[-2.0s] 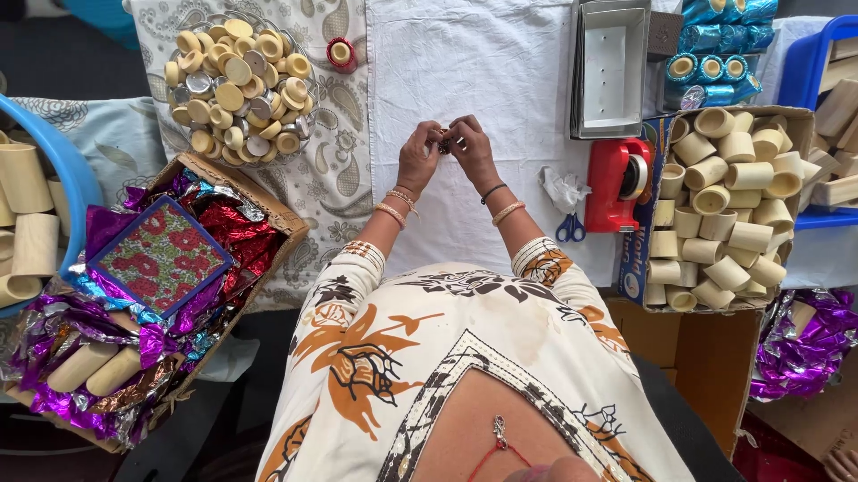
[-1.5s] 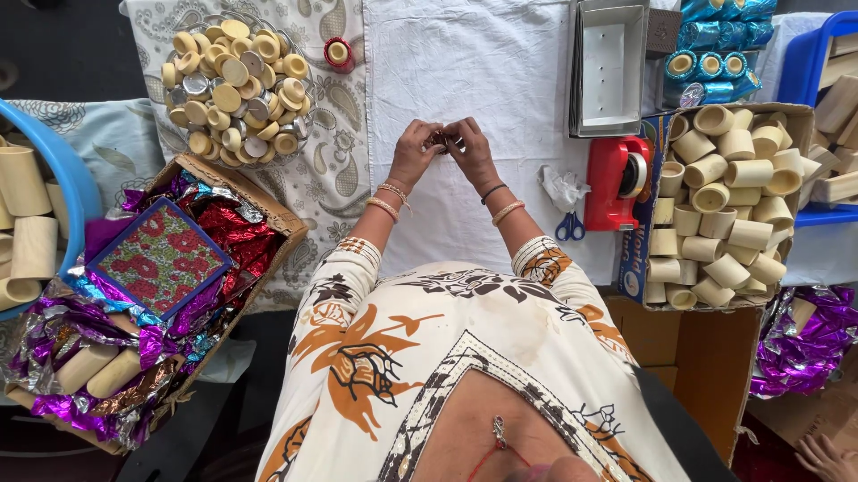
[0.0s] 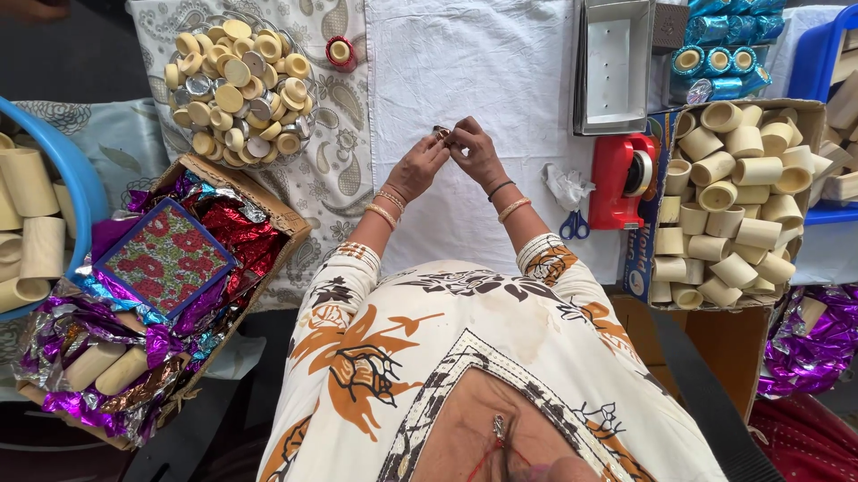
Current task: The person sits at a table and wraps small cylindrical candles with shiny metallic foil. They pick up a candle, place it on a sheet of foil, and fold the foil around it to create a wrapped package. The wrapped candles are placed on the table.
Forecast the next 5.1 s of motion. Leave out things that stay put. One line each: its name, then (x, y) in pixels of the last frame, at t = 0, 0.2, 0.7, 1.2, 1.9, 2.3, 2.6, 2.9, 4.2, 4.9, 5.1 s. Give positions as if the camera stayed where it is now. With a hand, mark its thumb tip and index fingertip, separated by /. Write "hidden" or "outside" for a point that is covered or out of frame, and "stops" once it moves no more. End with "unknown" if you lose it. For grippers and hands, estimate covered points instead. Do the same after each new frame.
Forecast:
piece of clear tape: hidden hidden hidden hidden hidden hidden (629, 216) (625, 225) (452, 133) hidden hidden
right hand: (449, 144)/(447, 139) (444, 143)/(449, 139) (450, 141)/(458, 131) (533, 176)/(537, 171) (633, 208)/(635, 215) (628, 212)/(630, 216) (633, 216)/(634, 215) (628, 221)/(636, 223) (449, 129)/(449, 130) (449, 133)/(467, 120) (451, 135)/(468, 124)

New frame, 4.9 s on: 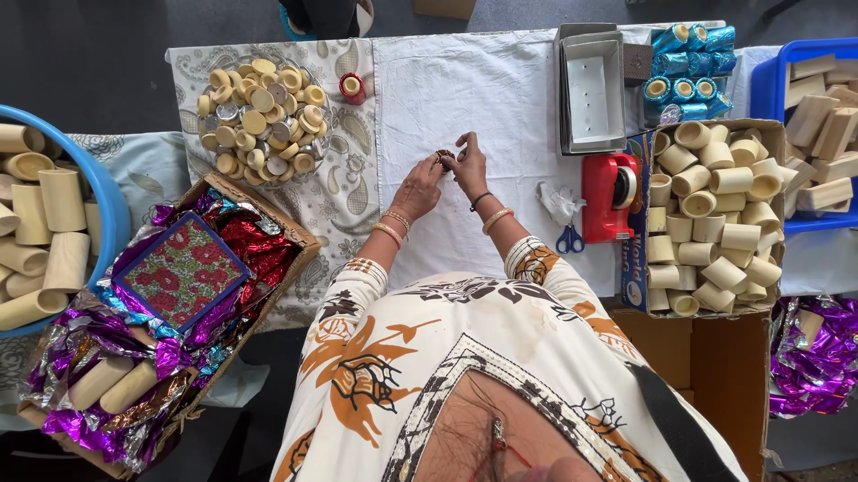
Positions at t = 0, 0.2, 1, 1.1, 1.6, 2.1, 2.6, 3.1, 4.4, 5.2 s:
left hand: (432, 183)/(441, 164) (432, 184)/(440, 156) (443, 172)/(447, 140) (441, 174)/(442, 140) (440, 172)/(446, 150) (437, 171)/(446, 154) (435, 173)/(445, 157) (442, 162)/(444, 162) (444, 166)/(446, 158) (441, 171)/(447, 160)
right hand: (442, 157)/(459, 145) (444, 159)/(459, 148) (467, 158)/(458, 161) (461, 162)/(460, 156) (446, 162)/(450, 148) (453, 158)/(453, 146) (458, 154)/(460, 153) (456, 159)/(455, 159) (449, 163)/(448, 162) (456, 164)/(456, 160)

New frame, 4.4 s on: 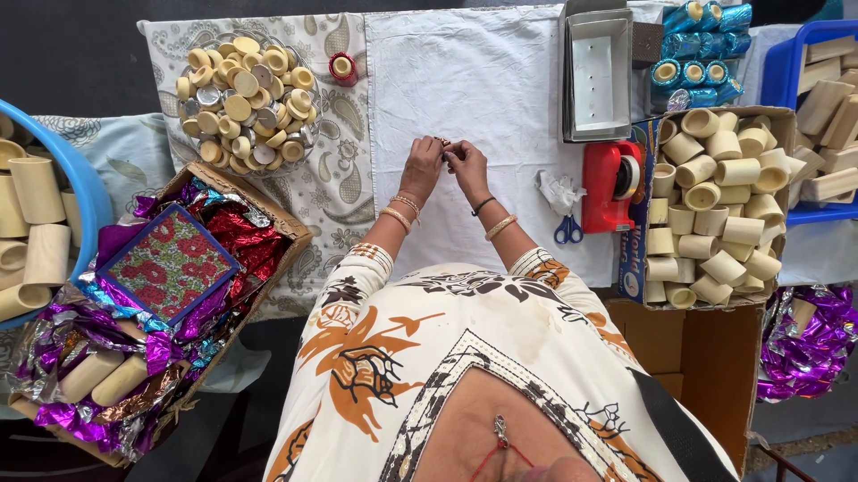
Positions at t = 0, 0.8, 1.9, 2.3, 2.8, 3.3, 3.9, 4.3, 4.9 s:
left hand: (441, 154)/(442, 146) (437, 160)/(444, 148) (431, 164)/(438, 145) (430, 169)/(440, 147) (443, 157)/(445, 130) (447, 158)/(442, 128) (440, 149)/(440, 130) (440, 152)/(446, 127) (439, 150)/(446, 135)
right hand: (446, 151)/(445, 150) (453, 152)/(453, 148) (442, 147)/(461, 135) (443, 146)/(450, 136) (459, 146)/(454, 141) (441, 156)/(461, 115) (454, 155)/(453, 130) (451, 149)/(452, 137) (446, 153)/(446, 144)

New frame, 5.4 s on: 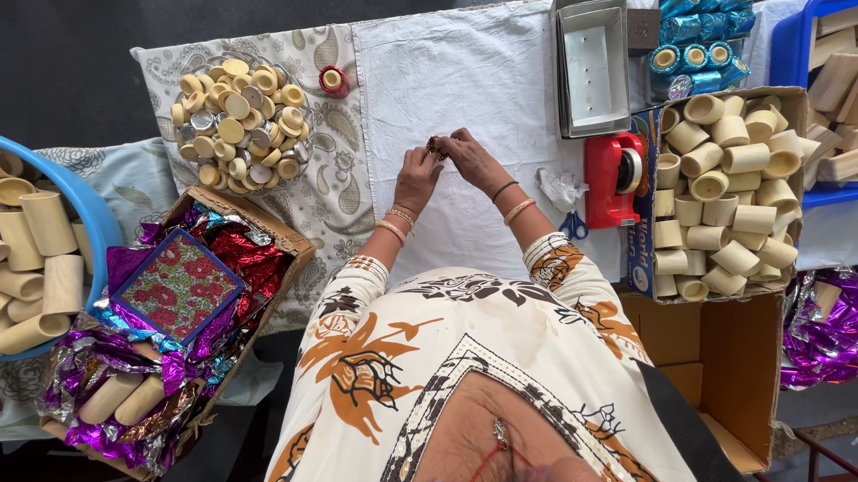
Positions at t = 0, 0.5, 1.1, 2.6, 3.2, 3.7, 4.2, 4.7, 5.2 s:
left hand: (441, 165)/(437, 153) (424, 157)/(434, 153) (439, 159)/(435, 152) (433, 160)/(439, 151) (434, 160)/(438, 151) (429, 161)/(438, 146) (422, 143)/(418, 133) (430, 136)/(425, 133) (430, 162)/(429, 154)
right hand: (449, 154)/(435, 141) (443, 158)/(439, 152) (444, 159)/(441, 152) (451, 131)/(449, 127) (438, 140)/(436, 136) (440, 137)/(437, 130) (440, 137)/(437, 129) (439, 139)/(438, 129) (437, 162)/(436, 152)

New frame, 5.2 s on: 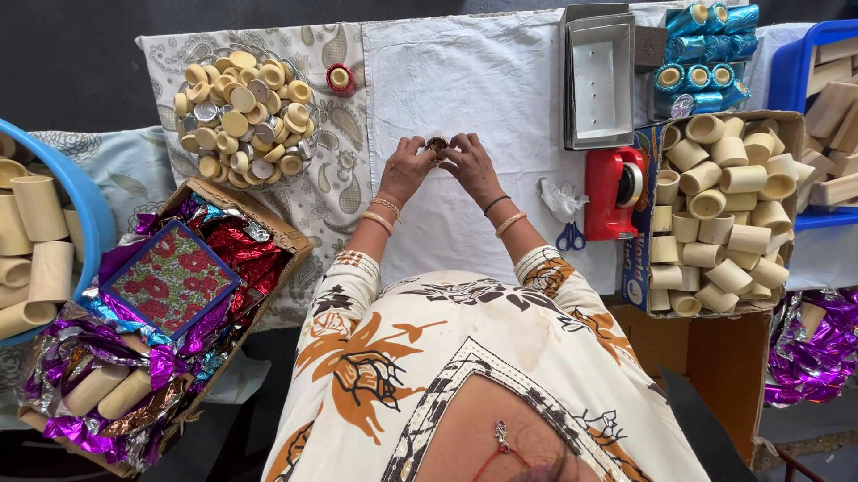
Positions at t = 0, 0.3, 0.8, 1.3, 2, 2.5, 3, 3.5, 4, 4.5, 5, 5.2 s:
right hand: (441, 163)/(441, 152) (438, 160)/(440, 150) (446, 161)/(442, 148) (450, 154)/(439, 148) (438, 144)/(438, 138) (452, 153)/(444, 148) (455, 155)/(440, 141) (444, 160)/(438, 144) (508, 185)/(511, 175) (620, 252)/(629, 242) (637, 248)/(639, 240) (634, 235)/(639, 228)

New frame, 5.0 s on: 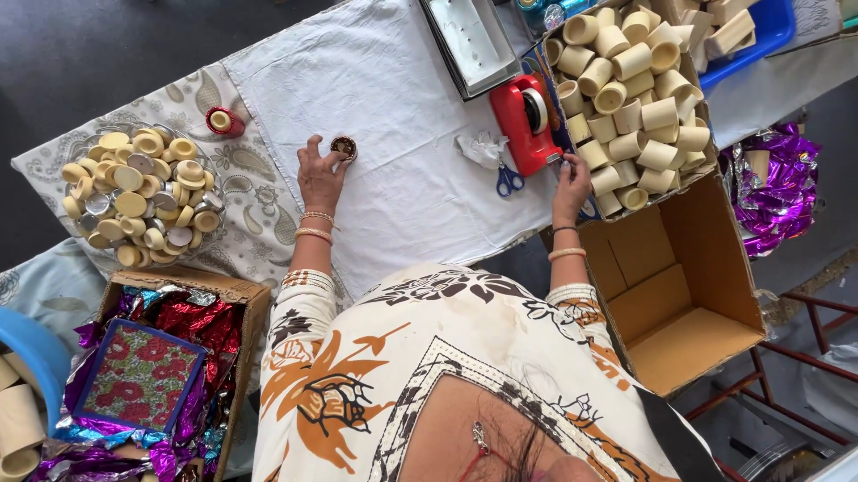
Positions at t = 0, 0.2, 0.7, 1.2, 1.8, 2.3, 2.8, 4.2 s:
piece of clear tape: hidden hidden hidden (557, 160) (525, 191) (368, 149) (348, 149) hidden
right hand: (566, 164)/(565, 156) (557, 153)/(560, 145) (549, 152)/(552, 149) (560, 158)/(570, 151) (527, 183)/(529, 184) (368, 151)/(371, 150) (345, 149)/(350, 148) (342, 149)/(343, 148)

